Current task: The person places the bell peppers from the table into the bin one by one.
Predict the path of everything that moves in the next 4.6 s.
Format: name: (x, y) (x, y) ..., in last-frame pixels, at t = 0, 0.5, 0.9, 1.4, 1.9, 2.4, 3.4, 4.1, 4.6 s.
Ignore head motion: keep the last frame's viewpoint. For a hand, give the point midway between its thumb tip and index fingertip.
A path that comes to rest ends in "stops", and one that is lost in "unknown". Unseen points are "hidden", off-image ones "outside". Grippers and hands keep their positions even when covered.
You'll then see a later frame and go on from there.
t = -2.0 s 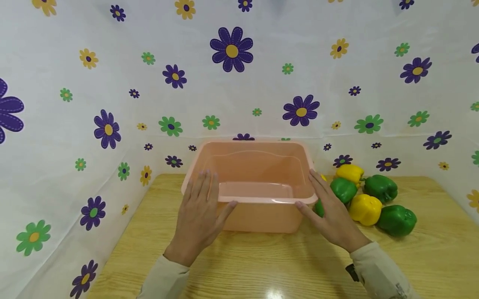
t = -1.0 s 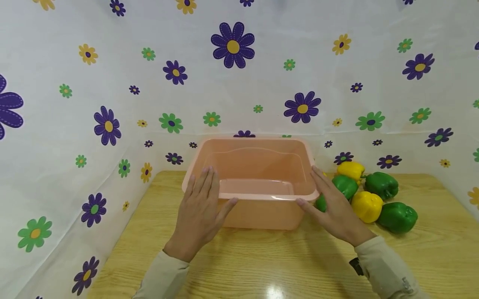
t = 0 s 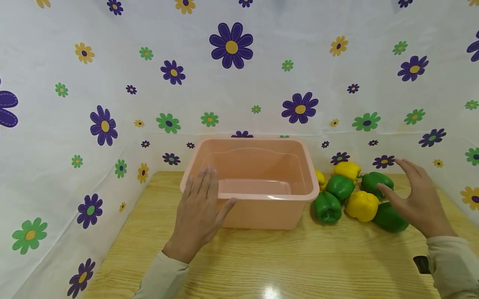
green bell pepper: (390, 218) (390, 218) (390, 218) (391, 215) (391, 215) (397, 212) (371, 157) (339, 146) (327, 147)
right hand: (370, 171) (375, 190) (374, 202) (376, 207) (376, 209) (382, 208) (356, 158) (327, 147) (316, 147)

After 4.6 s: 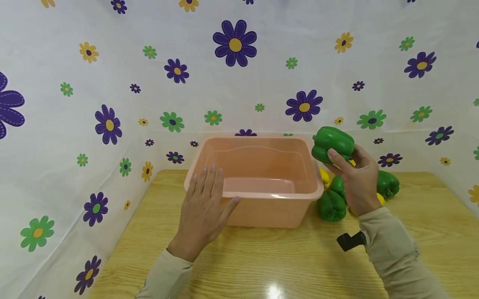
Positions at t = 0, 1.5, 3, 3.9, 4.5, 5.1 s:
green bell pepper: (333, 145) (315, 156) (313, 156) (254, 189) stops
right hand: (320, 146) (306, 155) (304, 156) (303, 156) (303, 155) (331, 144)

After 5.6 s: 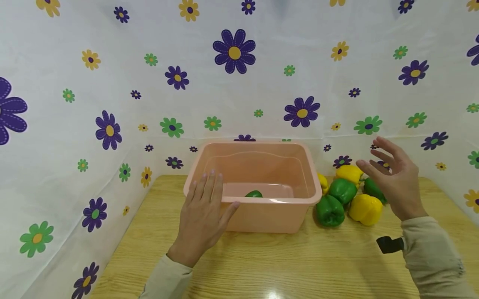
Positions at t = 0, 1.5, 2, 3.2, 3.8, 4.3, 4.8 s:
yellow bell pepper: (365, 209) (362, 207) (362, 207) (365, 204) (367, 191) (363, 175) (352, 161)
right hand: (351, 150) (345, 200) (347, 202) (351, 199) (351, 188) (348, 173) (340, 158)

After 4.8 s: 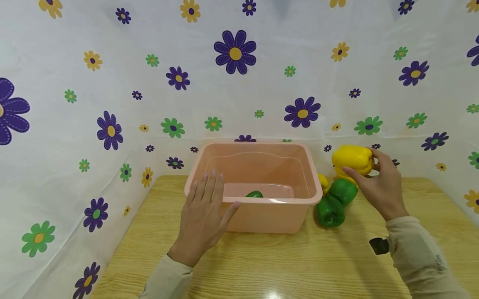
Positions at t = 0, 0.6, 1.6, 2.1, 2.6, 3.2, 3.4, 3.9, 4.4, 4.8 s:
yellow bell pepper: (352, 161) (338, 153) (311, 155) (306, 158) (305, 158) (305, 159) (305, 158) (257, 185) stops
right hand: (340, 158) (328, 152) (305, 154) (303, 156) (301, 157) (300, 157) (300, 156) (299, 157) (301, 156) (306, 153)

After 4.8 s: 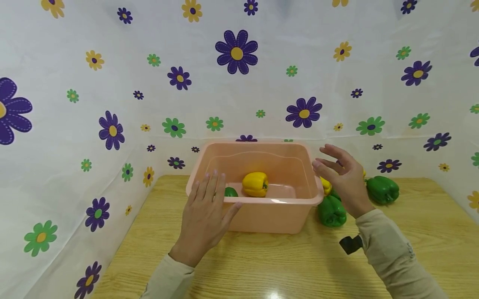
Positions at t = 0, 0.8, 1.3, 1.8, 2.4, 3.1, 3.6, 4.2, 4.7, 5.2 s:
green bell pepper: (332, 212) (332, 212) (332, 212) (332, 212) (331, 210) (331, 209) (331, 210) (332, 210) (334, 205) (343, 186)
right hand: (307, 153) (325, 165) (321, 182) (317, 194) (317, 201) (318, 203) unknown

